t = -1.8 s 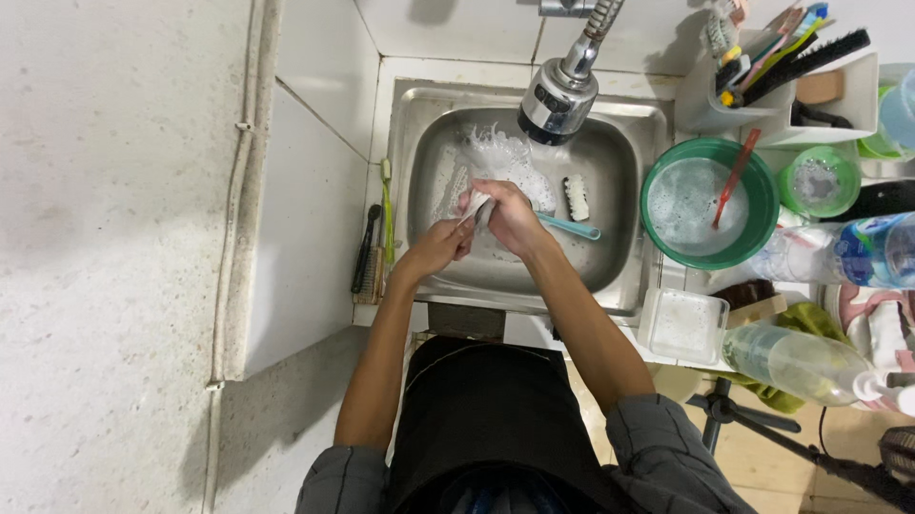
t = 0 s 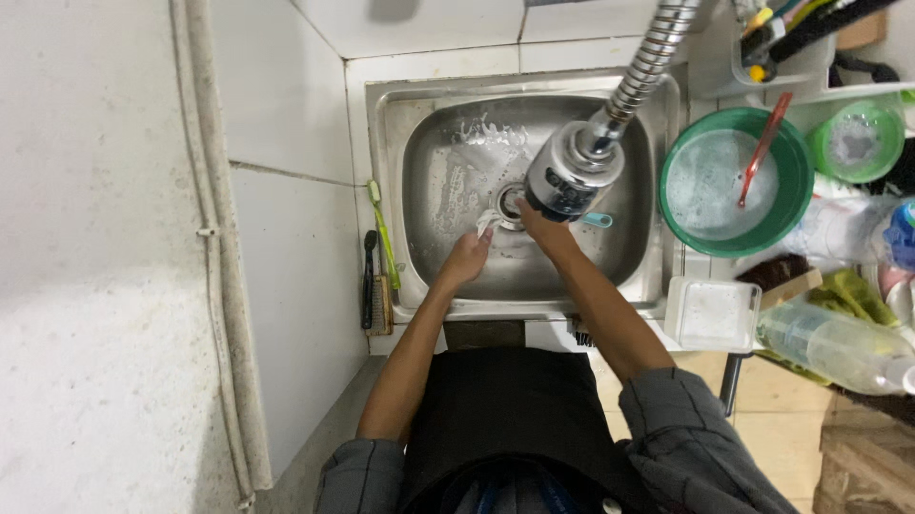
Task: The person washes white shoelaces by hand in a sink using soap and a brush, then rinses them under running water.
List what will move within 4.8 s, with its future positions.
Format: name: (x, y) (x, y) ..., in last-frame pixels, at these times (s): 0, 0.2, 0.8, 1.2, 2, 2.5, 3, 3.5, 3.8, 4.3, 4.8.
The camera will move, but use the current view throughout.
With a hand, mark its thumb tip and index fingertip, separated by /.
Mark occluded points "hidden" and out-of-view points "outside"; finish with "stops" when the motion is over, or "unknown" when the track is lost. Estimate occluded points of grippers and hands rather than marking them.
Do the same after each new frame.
white shoelaces: (489, 221) (494, 225) (491, 229) (493, 232) (526, 228) (540, 227) stops
teal-handled scrub brush: (583, 218) (541, 260) (587, 243) stops
left hand: (489, 230)/(489, 252) (499, 224)/(499, 242) (506, 238)/(482, 226) (488, 250)/(481, 240) (556, 239)/(531, 217) (576, 250)/(545, 219) (571, 246)/(540, 216) (573, 243)/(545, 220) (570, 243)/(542, 220) stops
right hand: (517, 203)/(539, 198) (509, 215)/(527, 205) (517, 257)/(521, 250) (512, 250)/(515, 237) (603, 238)/(619, 219) (594, 244)/(615, 227) (587, 246)/(600, 232) (582, 249)/(593, 237) (581, 248)/(590, 239) (577, 252)/(586, 243) (571, 256)/(577, 244)

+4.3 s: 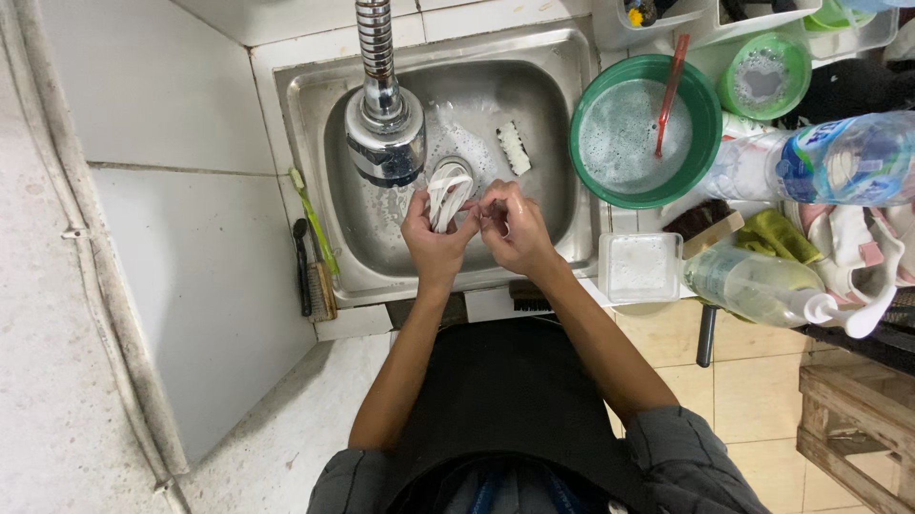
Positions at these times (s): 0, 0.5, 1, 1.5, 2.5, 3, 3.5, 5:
white shoelaces: (448, 197) (445, 194) (441, 192) (442, 198) (449, 221) (385, 230) (464, 205) (388, 188)
teal-handled scrub brush: (438, 204) (438, 204) (438, 204) (438, 204) (438, 204) (407, 233) (550, 166) (394, 153)
left hand: (475, 208)/(447, 190) (472, 205)/(445, 186) (470, 204)/(442, 185) (462, 199)/(446, 191) (459, 229)/(457, 230) (388, 235)/(397, 244) (470, 208)/(469, 236) (389, 208)/(391, 203)
right hand: (480, 216)/(484, 206) (475, 221)/(476, 209) (472, 220)/(472, 205) (524, 199)/(542, 180) (500, 195)/(501, 189) (409, 222)/(433, 216) (560, 201)/(557, 181) (405, 168)/(411, 160)

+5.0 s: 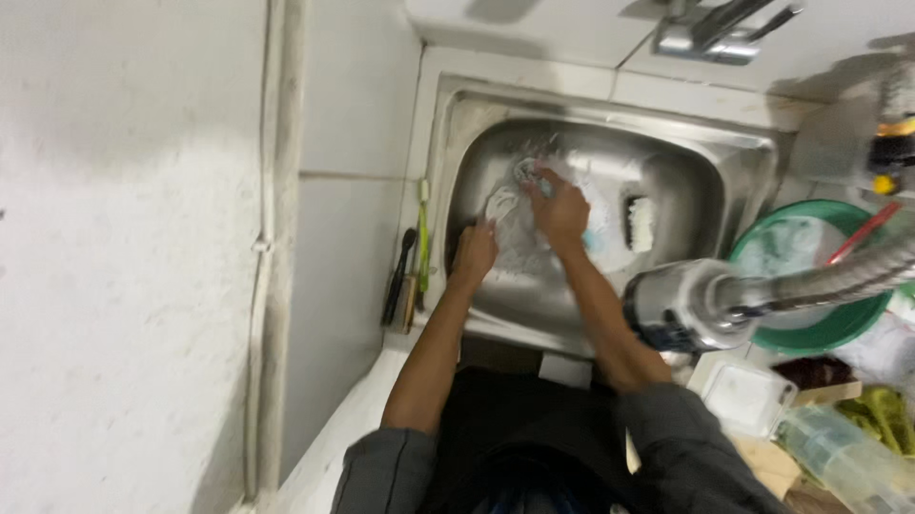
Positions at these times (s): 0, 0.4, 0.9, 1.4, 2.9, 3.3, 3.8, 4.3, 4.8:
white shoelaces: (499, 207) (505, 197) (510, 194) (509, 198) (497, 211) (508, 204) (517, 214) (499, 211) (502, 215)
teal-handled scrub brush: (560, 207) (571, 217) (569, 251) (560, 252) (550, 230) (582, 206) (541, 231) (558, 228) (566, 220)
left hand: (494, 229)/(495, 222) (498, 226)/(497, 231) (504, 211)/(496, 216) (502, 211)/(493, 212) (498, 231)/(496, 236) (499, 219)/(500, 233) (524, 233)/(494, 183) (497, 227)/(492, 230) (495, 235)/(493, 240)
right hand: (527, 196)/(533, 187) (522, 211)/(524, 197) (612, 209)/(570, 229) (606, 206)/(561, 226) (526, 212)/(535, 207) (540, 194)/(544, 189) (519, 212)/(530, 222) (518, 212)/(524, 202) (531, 202)/(548, 196)

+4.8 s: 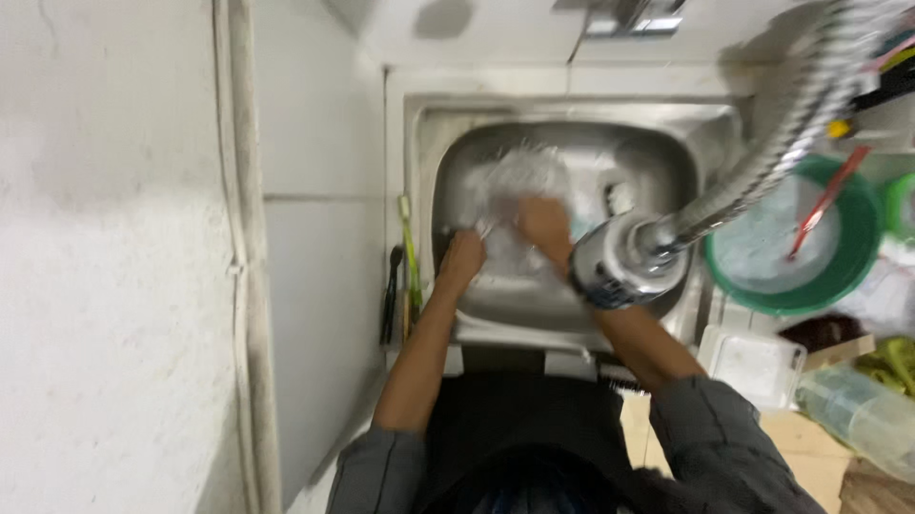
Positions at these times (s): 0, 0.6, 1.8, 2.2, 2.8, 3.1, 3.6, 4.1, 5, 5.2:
white shoelaces: (485, 224) (496, 211) (480, 253) (470, 274) (502, 274) (529, 290) (511, 280) (517, 272) (500, 227) (507, 236)
teal-handled scrub brush: (546, 220) (581, 272) stops
left hand: (480, 244)/(480, 250) (490, 241)/(489, 224) (476, 262)/(477, 263) (468, 271)/(478, 284) (501, 288)/(506, 273) (529, 282)/(538, 283) (494, 248)/(527, 237) (497, 237)/(528, 225) (520, 223)/(514, 200) (547, 259)/(543, 227)
right hand: (509, 207)/(525, 199) (596, 201)/(611, 171) (565, 271)/(567, 277) (567, 299)/(578, 281) (569, 283)/(580, 257) (532, 257)/(513, 253) (507, 277)/(505, 256) (516, 240)/(504, 239) (505, 251)/(500, 217) (529, 227)/(515, 213)

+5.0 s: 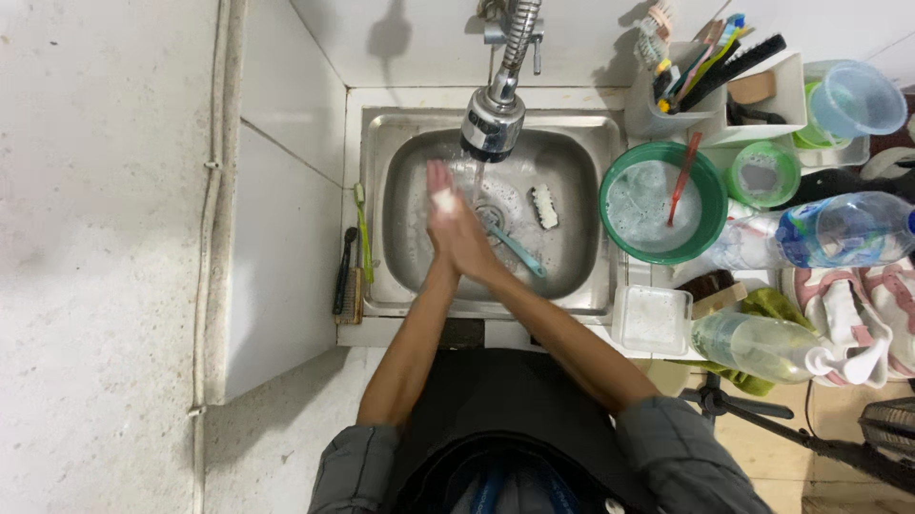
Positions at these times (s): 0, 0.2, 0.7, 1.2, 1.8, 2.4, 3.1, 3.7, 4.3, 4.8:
white shoelaces: (445, 201) (450, 205) (468, 220) (465, 220) (481, 218) (469, 218) (476, 222) (467, 213) (468, 221) (456, 216)
left hand: (463, 207)/(458, 187) (480, 209)/(477, 190) (460, 198)/(474, 185) (453, 199)/(459, 207) (474, 206)/(475, 212) (474, 227)/(475, 208) (477, 245)/(486, 192) (444, 207)/(457, 207) (451, 198)/(476, 189) (432, 197)/(460, 176)
right hand: (447, 208)/(442, 183) (472, 210)/(459, 199) (468, 191)/(455, 201) (463, 213)/(455, 203) (477, 200)/(473, 217) (471, 190)/(467, 212) (473, 191)/(453, 205) (467, 209)/(463, 213) (498, 179)/(484, 199) (524, 185)/(493, 154)

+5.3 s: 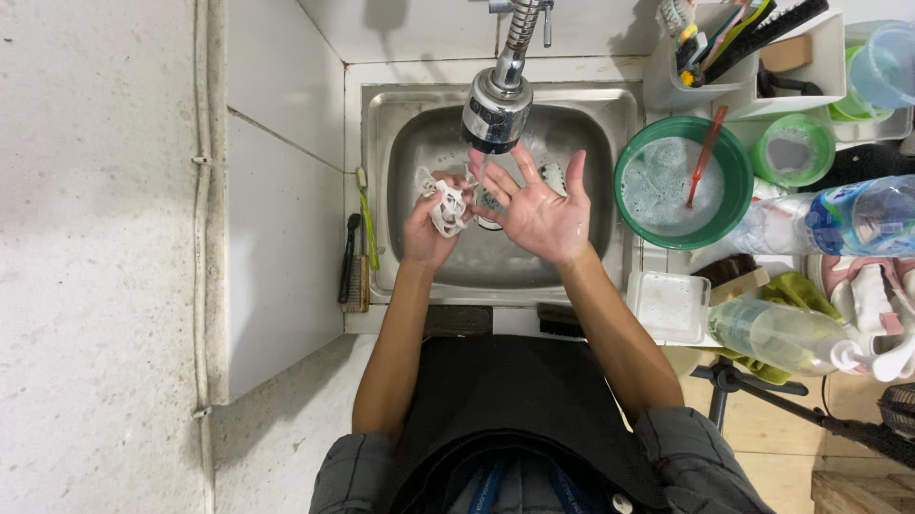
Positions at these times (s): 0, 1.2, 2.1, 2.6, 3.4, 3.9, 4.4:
white shoelaces: (448, 207) (466, 200) (465, 195) (463, 191) (472, 204) (487, 227) (487, 226)
left hand: (439, 193)/(450, 182) (521, 206)/(513, 186) (497, 197)/(494, 205) (481, 186)/(479, 173) (478, 181)/(482, 185) (489, 200)/(482, 197) (490, 197)/(480, 196)
right hand: (590, 153)/(507, 136) (606, 171)/(520, 123) (576, 172)/(501, 144) (469, 190)/(465, 192) (486, 173)/(478, 176) (504, 197)/(504, 169) (500, 193)/(502, 169)

